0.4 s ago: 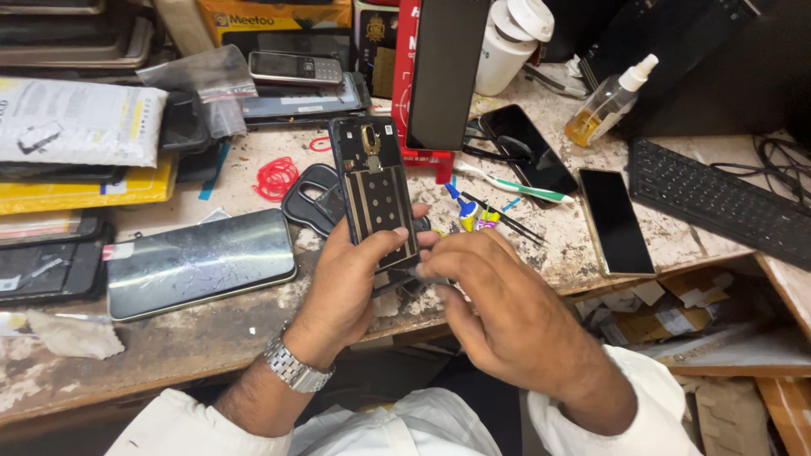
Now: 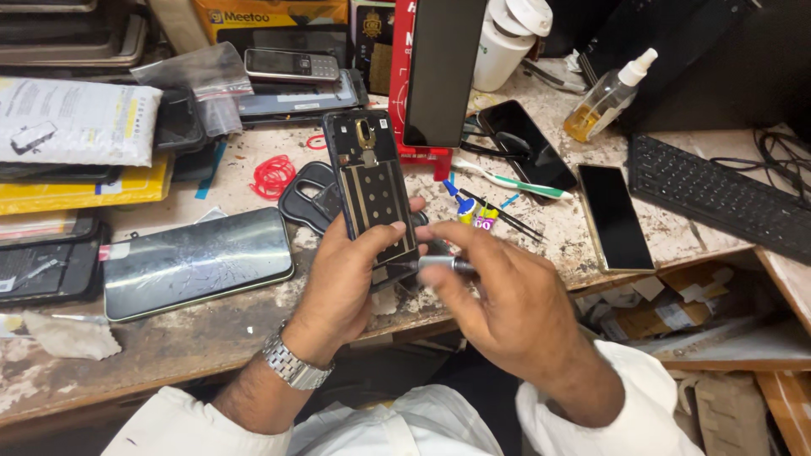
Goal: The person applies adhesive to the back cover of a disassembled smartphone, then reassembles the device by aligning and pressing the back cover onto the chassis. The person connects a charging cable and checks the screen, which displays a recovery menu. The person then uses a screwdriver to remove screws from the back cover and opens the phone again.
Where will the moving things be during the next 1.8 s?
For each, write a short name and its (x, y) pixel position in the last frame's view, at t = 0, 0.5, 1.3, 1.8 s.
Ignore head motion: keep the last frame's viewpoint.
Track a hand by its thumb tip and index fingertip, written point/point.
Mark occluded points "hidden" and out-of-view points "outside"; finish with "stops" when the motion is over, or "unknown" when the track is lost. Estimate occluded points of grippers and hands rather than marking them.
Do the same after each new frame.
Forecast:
right hand: (432, 280)/(435, 231) (441, 272)/(433, 229) (448, 284)/(446, 269) (449, 272)/(447, 251)

